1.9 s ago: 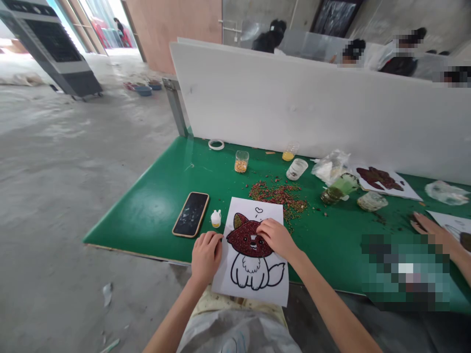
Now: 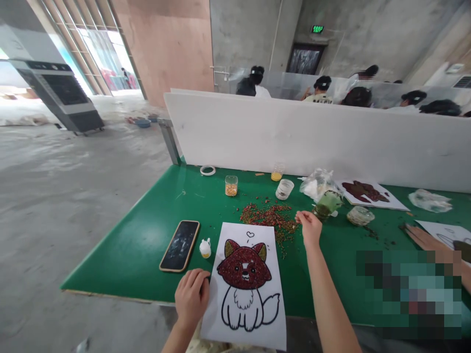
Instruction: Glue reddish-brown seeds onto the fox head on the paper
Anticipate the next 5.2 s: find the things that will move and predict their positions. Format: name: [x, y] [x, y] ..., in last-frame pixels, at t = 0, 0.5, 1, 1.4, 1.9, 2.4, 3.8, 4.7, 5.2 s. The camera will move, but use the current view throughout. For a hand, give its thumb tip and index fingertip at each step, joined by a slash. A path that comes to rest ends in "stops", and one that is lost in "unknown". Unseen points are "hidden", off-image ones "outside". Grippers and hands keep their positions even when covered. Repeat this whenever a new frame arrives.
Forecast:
left hand: [204, 276]/[210, 276] [204, 276]/[210, 275] [243, 268]/[246, 258] [238, 276]/[243, 271] [239, 282]/[242, 284] [221, 278]/[224, 280] [207, 271]/[210, 265] [206, 272]/[209, 269] [206, 271]/[209, 269]
right hand: [298, 211]/[300, 213] [288, 228]/[282, 224] [254, 288]/[245, 265] [246, 298]/[240, 270] [246, 301]/[240, 278] [260, 288]/[259, 289] [267, 208]/[263, 208] [256, 205]/[256, 208] [255, 206]/[254, 209]

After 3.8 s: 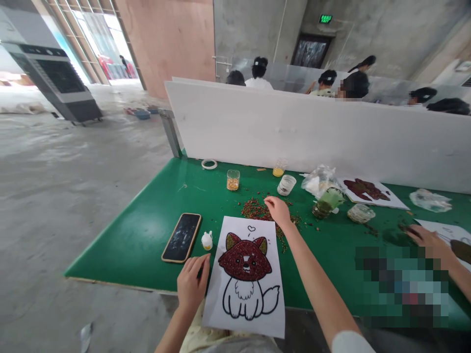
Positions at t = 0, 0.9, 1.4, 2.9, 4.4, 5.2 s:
reddish-brown seed: hidden hidden [256, 203] [246, 256] [245, 256] [242, 255]
right hand: [268, 202]/[265, 203] [257, 200]/[257, 202] [256, 200]/[255, 203] [249, 255]/[247, 259] [249, 254]/[246, 258] [245, 253]/[244, 256]

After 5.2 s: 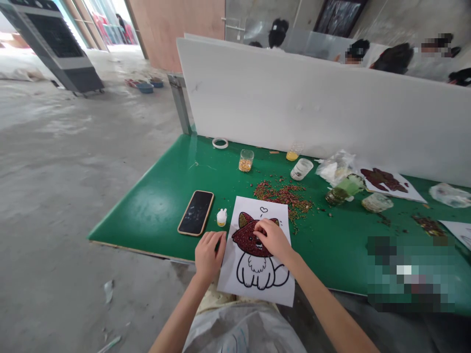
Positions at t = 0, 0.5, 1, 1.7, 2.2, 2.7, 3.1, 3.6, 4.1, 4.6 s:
reddish-brown seed: hidden hidden hidden hidden [268, 185] [258, 209] [267, 219] [266, 231] [266, 230] [269, 227]
right hand: [256, 231]/[256, 234] [257, 229]/[258, 233] [257, 229]/[258, 234] [274, 185]/[273, 187] [270, 185]/[269, 188] [262, 206]/[260, 209] [269, 222]/[268, 225] [268, 232]/[267, 235] [269, 230]/[268, 232] [272, 227]/[270, 230]

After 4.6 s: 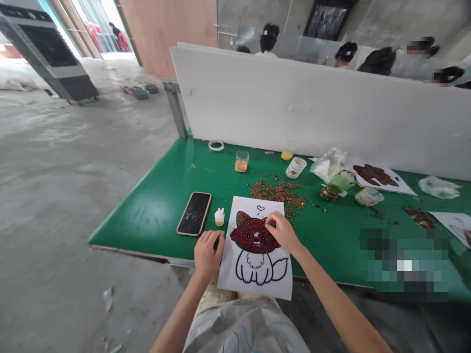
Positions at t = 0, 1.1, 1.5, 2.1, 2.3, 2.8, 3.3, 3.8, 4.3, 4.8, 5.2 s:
small white glue bottle with yellow label: [219, 217] [219, 217] [219, 217] [219, 217] [219, 217] [219, 217] [219, 217] [219, 217] [219, 216] [223, 222] [205, 225]
left hand: [222, 236]/[225, 235] [222, 236]/[225, 235] [222, 236]/[225, 235] [222, 236]/[225, 235] [222, 236]/[225, 235] [222, 236]/[225, 235] [222, 236]/[224, 235] [222, 236]/[224, 234] [224, 220]/[206, 201] [228, 226]/[208, 207] [211, 231]/[189, 209]
right hand: [268, 225]/[267, 228] [266, 237]/[258, 232] [270, 235]/[265, 229] [267, 237]/[260, 232] [263, 239]/[258, 232] [265, 238]/[260, 230] [296, 227]/[293, 230] [307, 229]/[303, 233] [304, 229]/[305, 236] [313, 228]/[311, 231] [342, 238]/[336, 229]

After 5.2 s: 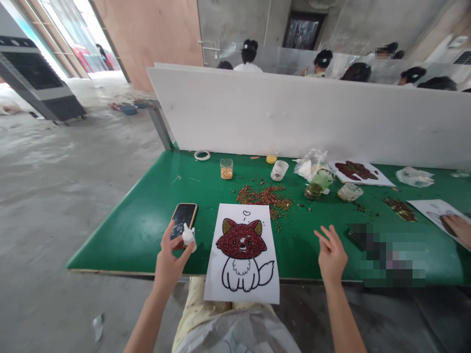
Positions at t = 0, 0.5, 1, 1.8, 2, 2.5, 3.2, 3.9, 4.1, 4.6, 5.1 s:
small white glue bottle with yellow label: [188, 237] [250, 227] [262, 213] [249, 223] [251, 223] [249, 223] [250, 222] [252, 222] [252, 222] [253, 222] [256, 222]
left hand: [194, 243]/[172, 222] [249, 220]/[251, 212] [264, 229]/[265, 214] [255, 230]/[249, 223] [255, 229]/[249, 223] [252, 227]/[249, 224] [249, 227]/[248, 224] [250, 225]/[251, 224] [249, 226]/[251, 224] [258, 227]/[257, 226] [262, 234]/[261, 223]
right hand: [324, 237]/[320, 229] [257, 244]/[254, 224] [257, 215]/[259, 207] [246, 235]/[241, 216] [247, 233]/[243, 218] [247, 231]/[243, 221] [246, 230]/[244, 221] [248, 228]/[245, 220] [248, 228]/[245, 219] [255, 222]/[250, 211] [253, 223]/[249, 214]

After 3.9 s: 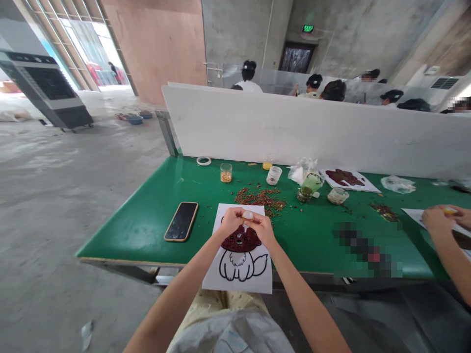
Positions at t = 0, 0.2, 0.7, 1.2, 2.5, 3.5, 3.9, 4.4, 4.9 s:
left hand: [245, 221]/[247, 219] [245, 221]/[247, 220] [252, 220]/[252, 220] [256, 225]/[255, 217] [247, 219]/[251, 214] [245, 222]/[251, 219] [252, 217]/[254, 217] [255, 220]/[254, 211] [249, 223]/[252, 220]
right hand: [244, 222]/[242, 215] [244, 222]/[242, 215] [250, 214]/[245, 206] [248, 215]/[245, 209] [244, 221]/[244, 208] [244, 220]/[246, 211] [247, 218]/[245, 205] [248, 211]/[251, 207] [243, 225]/[242, 209]

